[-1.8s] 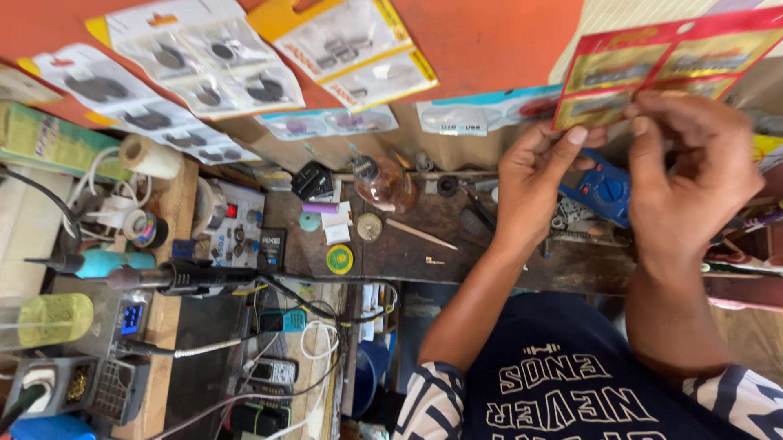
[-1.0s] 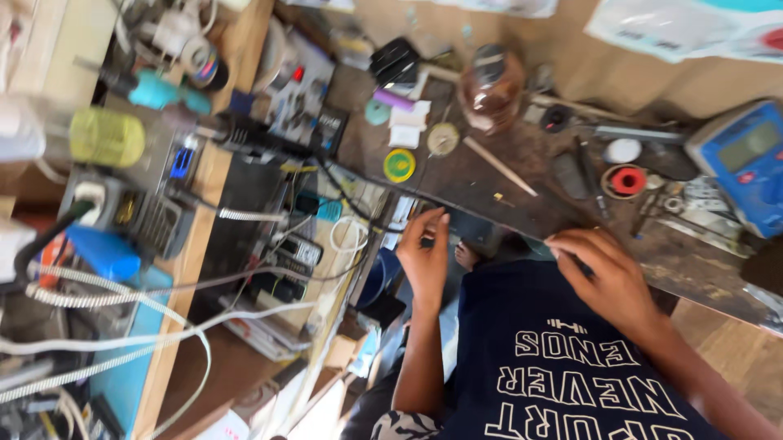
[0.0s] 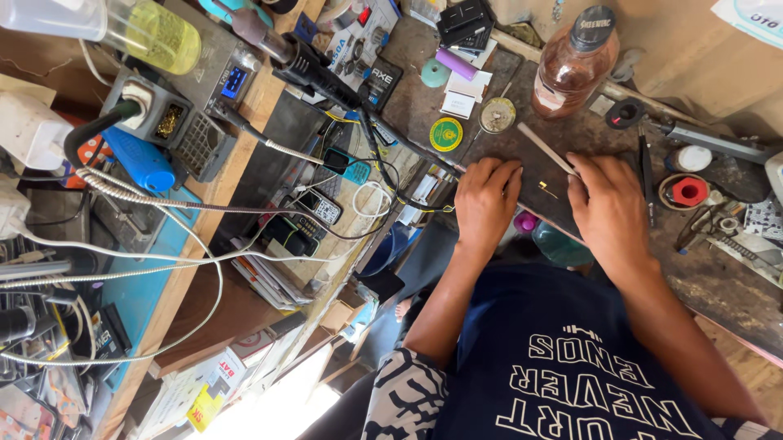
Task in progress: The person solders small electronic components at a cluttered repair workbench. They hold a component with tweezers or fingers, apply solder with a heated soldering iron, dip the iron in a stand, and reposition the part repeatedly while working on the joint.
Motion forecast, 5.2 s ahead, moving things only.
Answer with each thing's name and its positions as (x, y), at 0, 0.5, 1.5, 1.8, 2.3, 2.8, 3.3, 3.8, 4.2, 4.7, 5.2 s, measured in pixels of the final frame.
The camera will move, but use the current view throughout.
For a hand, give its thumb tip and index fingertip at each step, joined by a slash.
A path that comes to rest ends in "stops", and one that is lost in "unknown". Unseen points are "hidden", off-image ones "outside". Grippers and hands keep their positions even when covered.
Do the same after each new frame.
silver metal tweezers: (546, 148) (611, 190) (551, 198) (551, 202) (541, 195) (568, 185) (579, 179) (621, 228) (639, 257) (639, 258) (605, 258)
tiny gold electronic component: (547, 189) (547, 189) (547, 189) (547, 189) (547, 189) (547, 189) (547, 189) (546, 190) (546, 190) (545, 191) (525, 205)
left hand: (519, 171)/(517, 163) (516, 179)/(515, 172) (497, 175)/(500, 162) (497, 176)/(501, 164) (495, 176)/(497, 165) (504, 190)/(503, 172) (510, 193)/(511, 178) (532, 203)/(538, 195) (539, 204)/(543, 198) (536, 191)/(542, 183) (522, 207)/(524, 198)
right hand: (571, 178)/(571, 155) (614, 227)/(624, 201) (531, 191)/(533, 177) (530, 196)/(533, 181) (522, 190)/(526, 179) (535, 188)/(538, 179) (542, 185)/(544, 177) (579, 223)/(587, 214) (595, 247)/(604, 239) (595, 246)/(603, 238) (576, 243)/(578, 229)

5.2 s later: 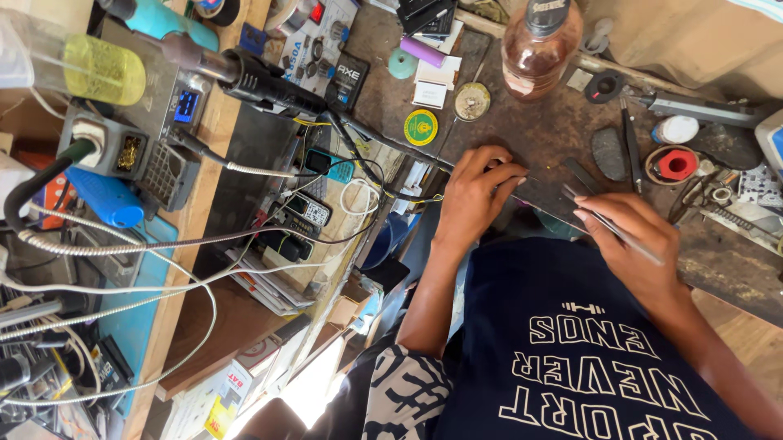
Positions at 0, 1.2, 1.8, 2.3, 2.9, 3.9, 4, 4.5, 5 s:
silver metal tweezers: (614, 227) (571, 131) stops
green-handled soldering iron: (66, 158) (66, 158) (66, 158) (66, 158) (247, 200) (630, 207) (630, 207) (585, 206) (585, 211)
tiny gold electronic component: (524, 180) (488, 174) (501, 188) (395, 213) hidden (519, 149) (521, 150) (522, 167) (520, 170)
left hand: (522, 182)/(523, 172) (474, 179)/(467, 167) (488, 201)/(479, 189) (385, 224)/(374, 222) (316, 312)/(307, 322) (512, 152)/(507, 142) (513, 152)/(507, 143) (503, 171)/(491, 167) (505, 176)/(491, 177)
right hand: (582, 213)/(583, 198) (576, 146)/(584, 128) (520, 194)/(521, 184) (239, 173)/(215, 160) (265, 216)/(231, 192) (631, 234)/(632, 216) (631, 231)/(630, 213) (593, 228)/(592, 205) (592, 228)/(593, 208)

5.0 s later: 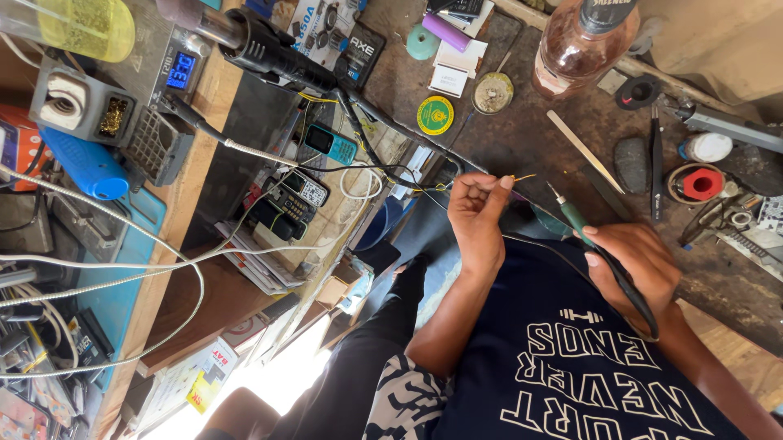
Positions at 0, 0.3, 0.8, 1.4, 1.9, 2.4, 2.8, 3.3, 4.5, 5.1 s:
silver metal tweezers: (585, 152) (585, 152) (585, 152) (585, 152) (600, 196) (616, 243) (640, 269) (639, 261) (552, 166) (573, 181)
green-handled soldering iron: (582, 230) (578, 223) (573, 217) (654, 153) (655, 200) (635, 204) (659, 221) (662, 218) (588, 134) (620, 160)
tiny gold electronic component: (522, 178) (511, 187) (515, 187) (508, 186) (574, 199) hidden hidden hidden (502, 160) (538, 139)
small round open flux tin: (493, 93) (493, 93) (493, 93) (493, 93) (493, 93) (493, 93) (505, 87) (511, 97) (534, 125) (534, 125)
left hand: (506, 184)/(492, 183) (497, 193)/(482, 190) (502, 193)/(485, 189) (492, 191)/(476, 188) (551, 199)/(533, 184) (542, 213)/(530, 204) (492, 73)/(486, 56) (500, 80)/(494, 65) (490, 163)/(477, 160) (524, 143)/(492, 93)
right hand: (587, 248)/(591, 229) (578, 246)/(583, 227) (572, 228)/(584, 210) (609, 185)/(621, 182) (598, 220)/(612, 217) (584, 236)/(596, 220) (608, 250)/(621, 239) (606, 248)/(619, 232) (538, 161)/(546, 151) (565, 180)/(573, 169)

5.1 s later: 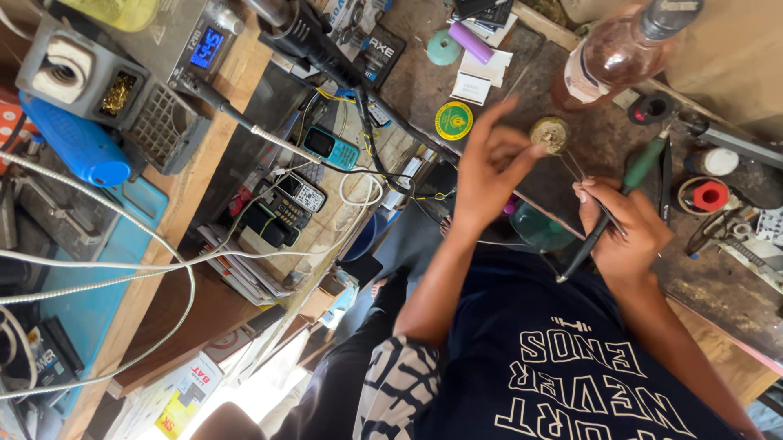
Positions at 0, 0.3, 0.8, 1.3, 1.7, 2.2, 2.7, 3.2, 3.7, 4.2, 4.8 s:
silver metal tweezers: (590, 192) (615, 208) (613, 213) (612, 214) (611, 215) (606, 217) (608, 215) (607, 211) (604, 212) (591, 172) (578, 156)
green-handled soldering iron: (637, 172) (660, 191) (656, 194) (654, 195) (651, 193) (649, 196) (649, 193) (648, 190) (646, 193) (633, 145) (619, 129)
tiny gold electronic component: (554, 150) (624, 141) (634, 123) (643, 129) (493, 25) outside (448, 4) outside hidden hidden (495, 166)
amber bottle with black cap: (618, 55) (618, 55) (626, 45) (632, 54) outside outside outside outside outside outside (424, 13)
left hand: (540, 154)/(511, 104) (610, 124)/(570, 12) (619, 108)/(593, 16) (621, 119)/(598, 32) (464, 25)/outside outside outside outside outside (443, 1)/outside (483, 169)/(463, 156)
right hand: (580, 190)/(590, 179) (603, 200)/(611, 191) (603, 206)/(611, 199) (601, 208)/(608, 200) (599, 211)/(606, 202) (595, 216)/(603, 201) (595, 212)/(606, 198) (594, 206)/(604, 193) (592, 211)/(602, 199) (576, 171)/(589, 159) (565, 154)/(577, 146)

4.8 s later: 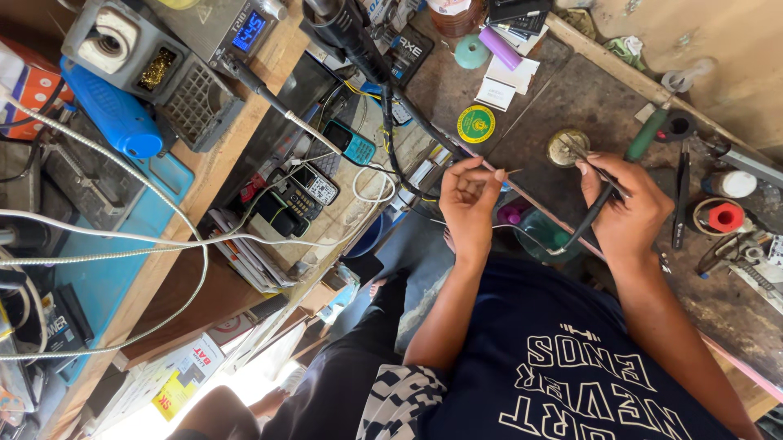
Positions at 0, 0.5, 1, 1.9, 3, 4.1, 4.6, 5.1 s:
silver metal tweezers: (595, 169) (606, 174) (650, 252) (643, 264) (632, 270) (634, 274) (633, 272) (614, 277)
green-handled soldering iron: (639, 144) (650, 149) (709, 217) (710, 239) (704, 251) (705, 262) (703, 260) (683, 278)
tiny gold electronic component: (511, 172) (507, 173) (546, 197) (553, 209) stops
left hand: (499, 174)/(480, 160) (493, 176)/(476, 163) (521, 205)/(493, 198) (531, 215)/(503, 208) stops
right hand: (582, 165)/(596, 158) (590, 168)/(605, 165) (638, 244)/(658, 238) (622, 259)/(640, 251) (611, 271)/(628, 265) (622, 278)/(634, 274) (617, 277)/(631, 272) (599, 281)/(609, 278)

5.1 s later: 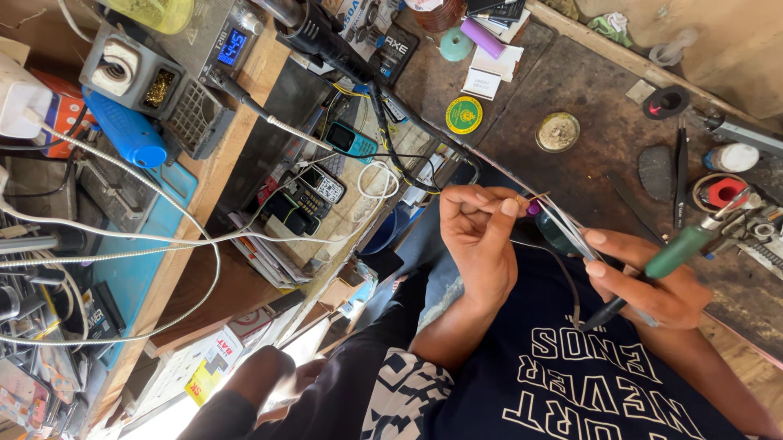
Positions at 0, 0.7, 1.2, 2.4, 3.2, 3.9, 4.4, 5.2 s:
silver metal tweezers: (597, 259) (637, 254) (616, 199) (610, 178) stops
green-handled soldering iron: (670, 258) (715, 240) (674, 182) (564, 210) stops
tiny gold electronic component: (532, 198) (532, 192) (518, 178) (522, 177) stops
left hand: (511, 202)/(485, 198) (507, 199)/(480, 196) (504, 183)/(486, 182) (511, 182)/(494, 185) (512, 183)/(495, 186) (518, 191)/(498, 189) stops
right hand: (588, 264)/(593, 261) (622, 254)/(639, 249) (612, 216)/(629, 198) (562, 221)/(565, 202) stops

